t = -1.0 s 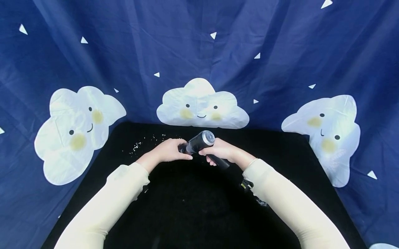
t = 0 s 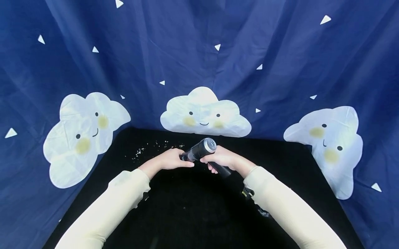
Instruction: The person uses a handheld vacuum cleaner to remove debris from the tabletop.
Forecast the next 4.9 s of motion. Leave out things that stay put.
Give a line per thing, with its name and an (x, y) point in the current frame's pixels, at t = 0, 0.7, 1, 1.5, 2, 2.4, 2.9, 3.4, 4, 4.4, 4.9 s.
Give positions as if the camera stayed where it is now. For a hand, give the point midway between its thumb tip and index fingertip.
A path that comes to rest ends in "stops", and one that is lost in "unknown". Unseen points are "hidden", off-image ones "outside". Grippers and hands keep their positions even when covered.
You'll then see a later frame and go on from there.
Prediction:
black handheld vacuum cleaner: (200, 150) (203, 139) (203, 139) (202, 142) (200, 143) (198, 141) (196, 142) (196, 144) (195, 144) (194, 145) (191, 144)
left hand: (189, 164) (191, 152) (192, 152) (191, 156) (189, 157) (188, 153) (187, 155) (185, 158) (183, 159) stops
right hand: (201, 162) (203, 149) (202, 149) (203, 154) (201, 154) (198, 150) (196, 152) (196, 156) (195, 156) (193, 156) (191, 155)

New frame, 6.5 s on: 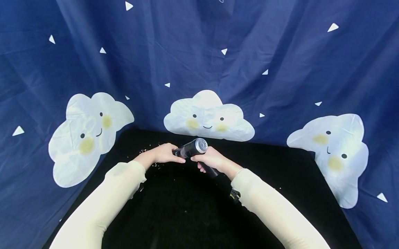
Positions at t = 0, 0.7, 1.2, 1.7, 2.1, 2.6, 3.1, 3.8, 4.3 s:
black handheld vacuum cleaner: (191, 149) (191, 151) (189, 153) (188, 152) (185, 154) stops
left hand: (180, 161) (179, 165) (177, 167) (174, 166) (173, 165) (172, 167) (168, 168) (170, 163) (170, 164)
right hand: (191, 159) (190, 162) (188, 163) (186, 163) (183, 162) (181, 165) (179, 165) (181, 161) (180, 161)

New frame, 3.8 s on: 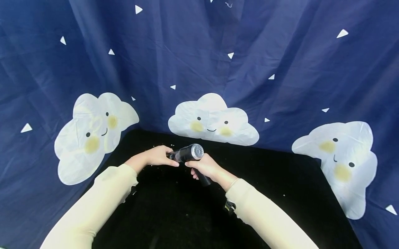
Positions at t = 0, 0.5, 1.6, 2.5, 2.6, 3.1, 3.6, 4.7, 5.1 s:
black handheld vacuum cleaner: (186, 154) (186, 156) (185, 154) (180, 157) (179, 157) (176, 159) (176, 156) (175, 161) (176, 161)
left hand: (174, 164) (173, 166) (172, 163) (166, 167) (165, 168) (161, 170) (161, 165) (161, 157) (162, 155)
right hand: (184, 163) (183, 163) (182, 163) (178, 167) (176, 167) (173, 170) (172, 166) (171, 172) (171, 171)

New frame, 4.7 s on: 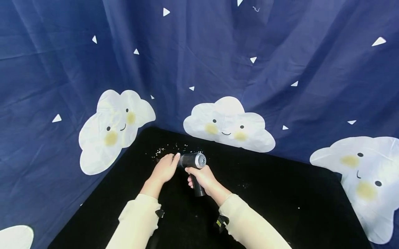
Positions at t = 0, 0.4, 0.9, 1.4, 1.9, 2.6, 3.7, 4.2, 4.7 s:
black handheld vacuum cleaner: (190, 161) (190, 161) (188, 159) (184, 161) (189, 159) (187, 158) (178, 156) (176, 155) (182, 152)
left hand: (176, 156) (176, 154) (174, 152) (171, 154) (176, 151) (174, 151) (165, 149) (164, 148) (170, 146)
right hand: (185, 172) (185, 171) (183, 170) (179, 171) (184, 169) (181, 168) (172, 165) (169, 164) (177, 162)

